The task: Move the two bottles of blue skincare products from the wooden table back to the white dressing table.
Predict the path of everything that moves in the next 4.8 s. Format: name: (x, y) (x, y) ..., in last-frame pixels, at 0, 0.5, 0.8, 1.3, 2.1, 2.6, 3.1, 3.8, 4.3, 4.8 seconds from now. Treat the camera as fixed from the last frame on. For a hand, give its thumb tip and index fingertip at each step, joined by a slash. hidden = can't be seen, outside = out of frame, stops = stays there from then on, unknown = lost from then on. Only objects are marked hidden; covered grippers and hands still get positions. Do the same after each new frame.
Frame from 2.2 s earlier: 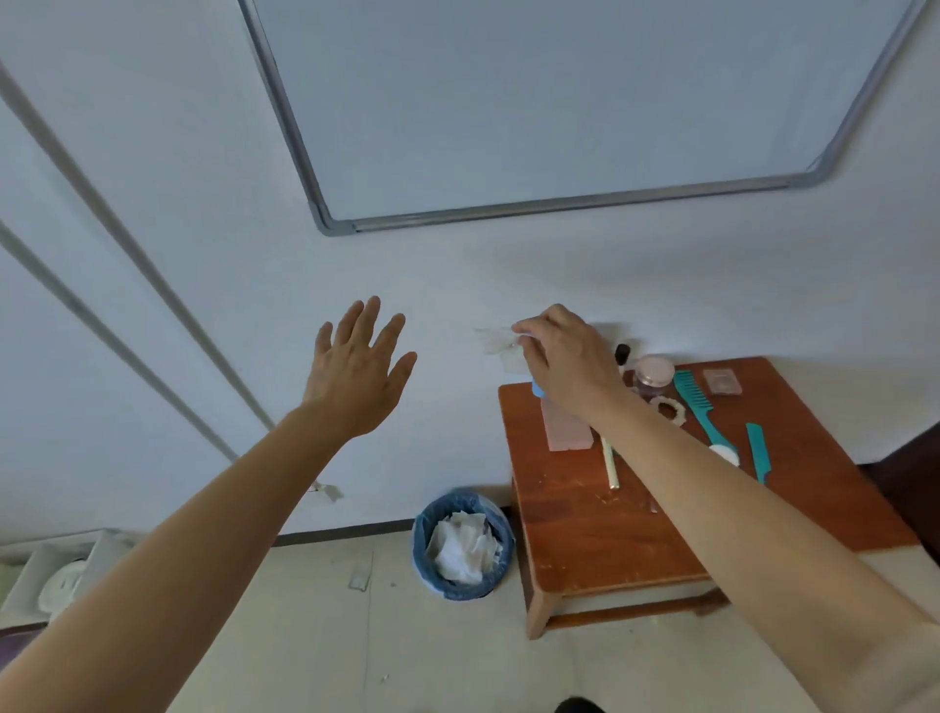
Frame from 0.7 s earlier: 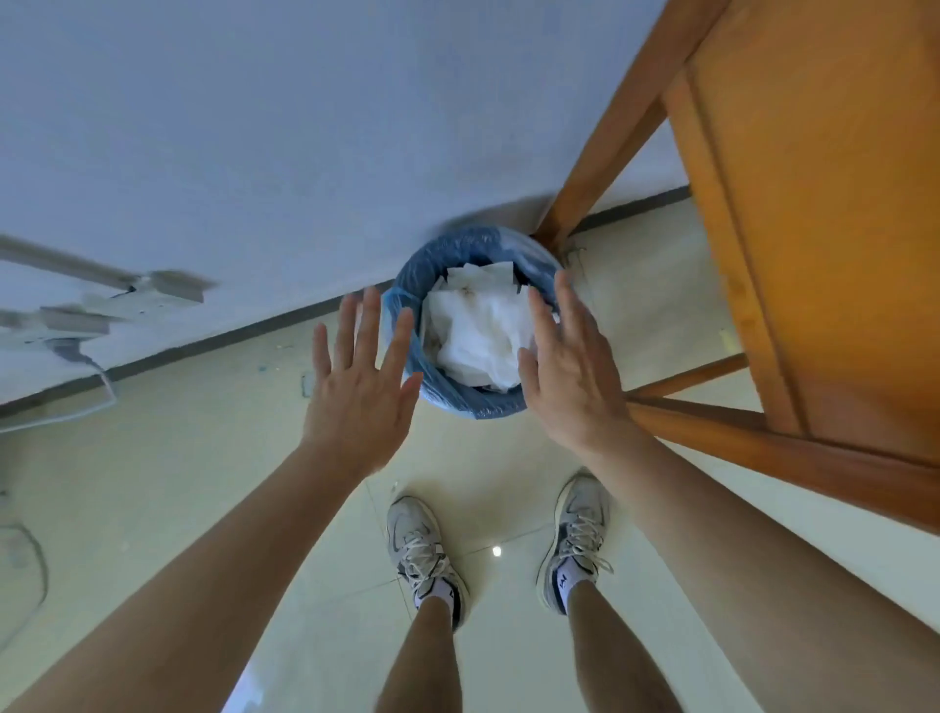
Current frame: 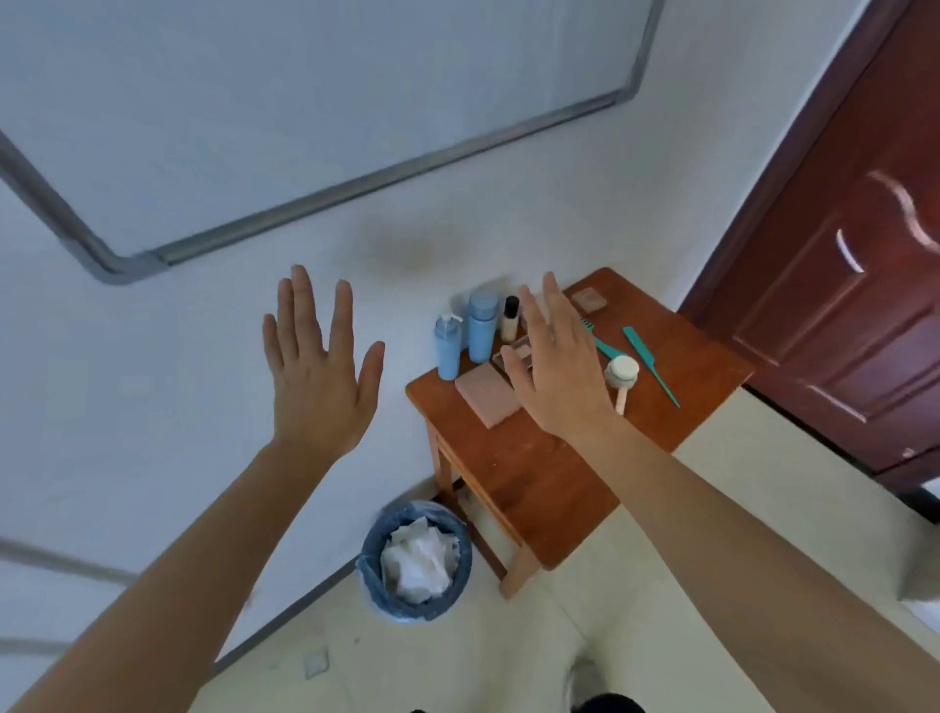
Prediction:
blue pump bottle: (448, 347) (448, 347) (448, 347) (447, 342) (679, 271) outside outside outside outside outside
blue bottle with round cap: (482, 325) (482, 325) (482, 325) (482, 324) (794, 283) outside outside hidden outside outside
left hand: (372, 345)/(334, 288) (514, 356)/(468, 316) (469, 348)/(431, 305) (463, 339)/(440, 308) (698, 282)/(675, 235) outside outside outside outside outside
right hand: (510, 345)/(530, 288) (600, 311)/(615, 245) (527, 313)/(534, 251) (476, 332)/(481, 298) (783, 303)/(825, 254) outside unknown

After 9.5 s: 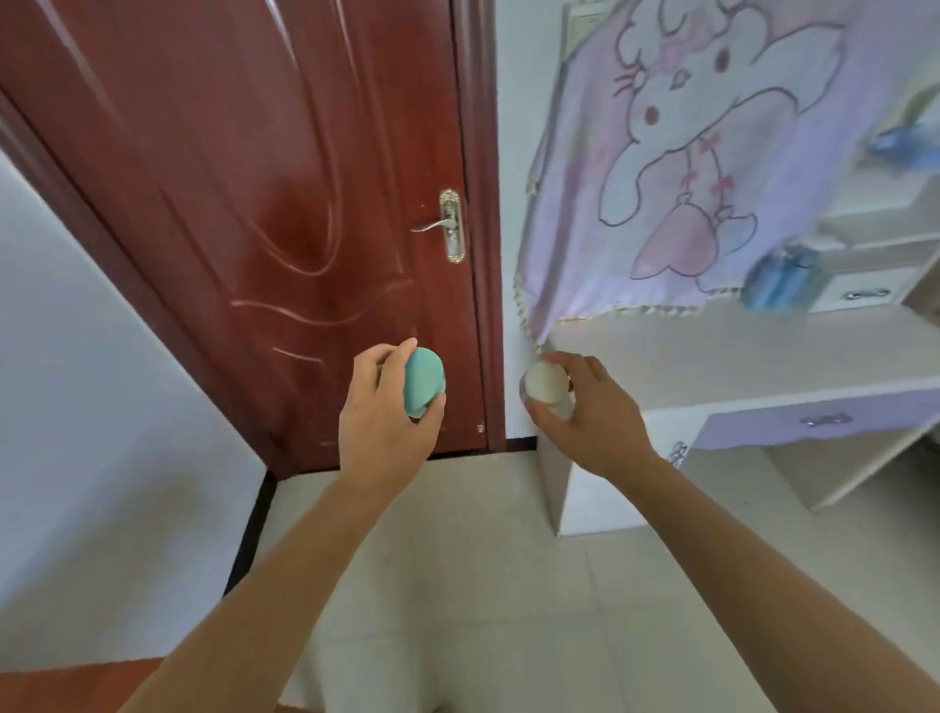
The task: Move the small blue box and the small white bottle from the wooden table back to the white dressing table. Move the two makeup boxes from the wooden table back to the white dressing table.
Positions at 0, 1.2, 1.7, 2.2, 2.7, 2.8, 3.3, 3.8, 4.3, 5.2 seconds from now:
small teal jar: (421, 381) (766, 254) (751, 301) (727, 322) (709, 299) stops
small white jar: (546, 384) (840, 261) (788, 291) (764, 320) (740, 300) stops
left hand: (442, 398)/(411, 344) (782, 260)/(771, 233) (762, 304)/(754, 286) (738, 332)/(731, 316) (727, 320)/(718, 291) (730, 317)/(720, 290) (729, 302)/(700, 291) (674, 408)/(621, 410) outside outside
right hand: (528, 400)/(548, 359) (839, 259)/(851, 242) (791, 288)/(792, 280) (773, 327)/(769, 315) (762, 316)/(744, 290) (766, 315)/(746, 288) (746, 290)/(732, 274) (636, 357)/(603, 317) outside/(337, 688) outside

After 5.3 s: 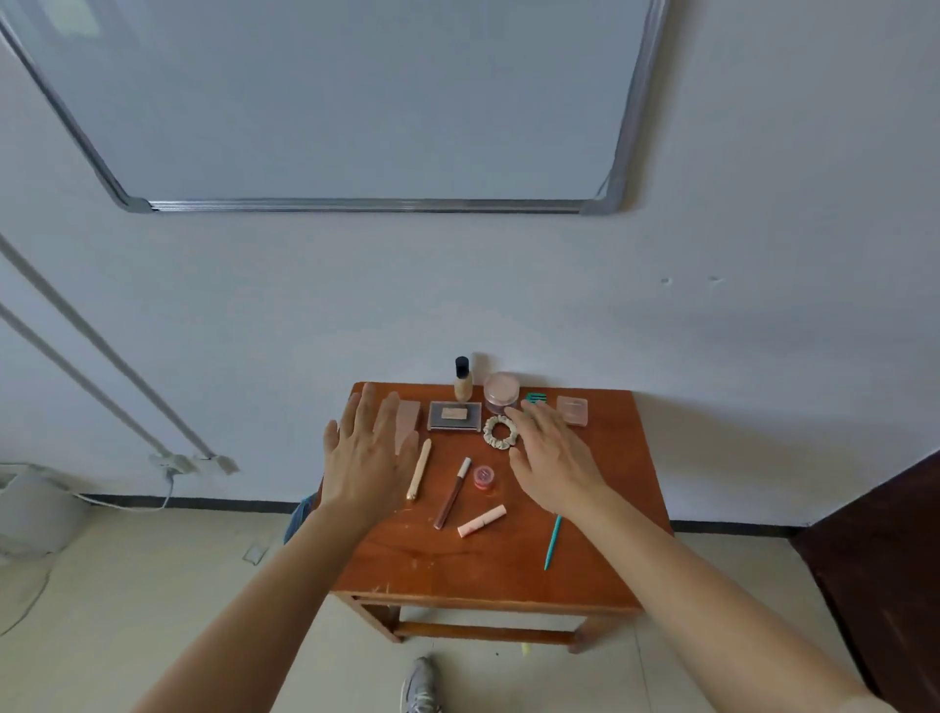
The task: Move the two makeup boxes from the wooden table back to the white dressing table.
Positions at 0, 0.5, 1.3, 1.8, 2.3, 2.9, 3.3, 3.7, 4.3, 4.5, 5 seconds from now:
pink-brown makeup palette: (407, 422) (407, 422) (407, 345) (695, 368) hidden hidden hidden hidden hidden hidden hidden
dark makeup box with beige label: (455, 416) (455, 416) (483, 380) (846, 493) hidden hidden hidden hidden hidden hidden hidden
left hand: (416, 428)/(392, 389) (409, 409)/(391, 382) (417, 372)/(396, 330) (685, 424)/(691, 337) unknown
right hand: (511, 442)/(510, 398) (459, 415)/(454, 386) (480, 403)/(495, 375) (799, 518)/(871, 501) unknown

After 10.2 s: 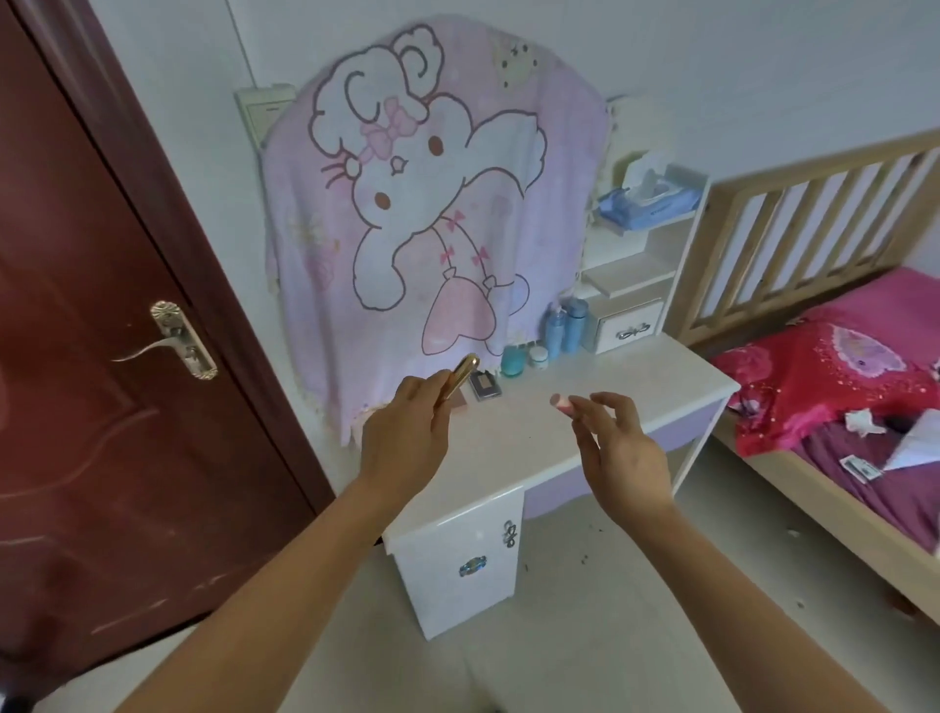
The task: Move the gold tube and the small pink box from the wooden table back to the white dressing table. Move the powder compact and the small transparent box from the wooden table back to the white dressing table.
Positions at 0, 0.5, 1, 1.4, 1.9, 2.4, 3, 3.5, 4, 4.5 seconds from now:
gold tube: (458, 376) (527, 278) (522, 317) (519, 371) (509, 370) (517, 354) hidden hidden hidden hidden
small pink lipstick box: (566, 406) (612, 310) (567, 325) (550, 362) (534, 368) hidden hidden hidden hidden hidden
left hand: (442, 402)/(449, 375) (518, 293)/(515, 282) (517, 332)/(514, 333) (521, 384)/(514, 386) (516, 382)/(506, 386) (464, 342)/(454, 352) (345, 511)/(269, 543) unknown
right hand: (581, 426)/(577, 404) (623, 322)/(621, 308) (573, 329)/(566, 327) (551, 365)/(546, 367) (541, 378)/(538, 373) (500, 332)/(497, 338) (355, 425)/(307, 398) outside unknown

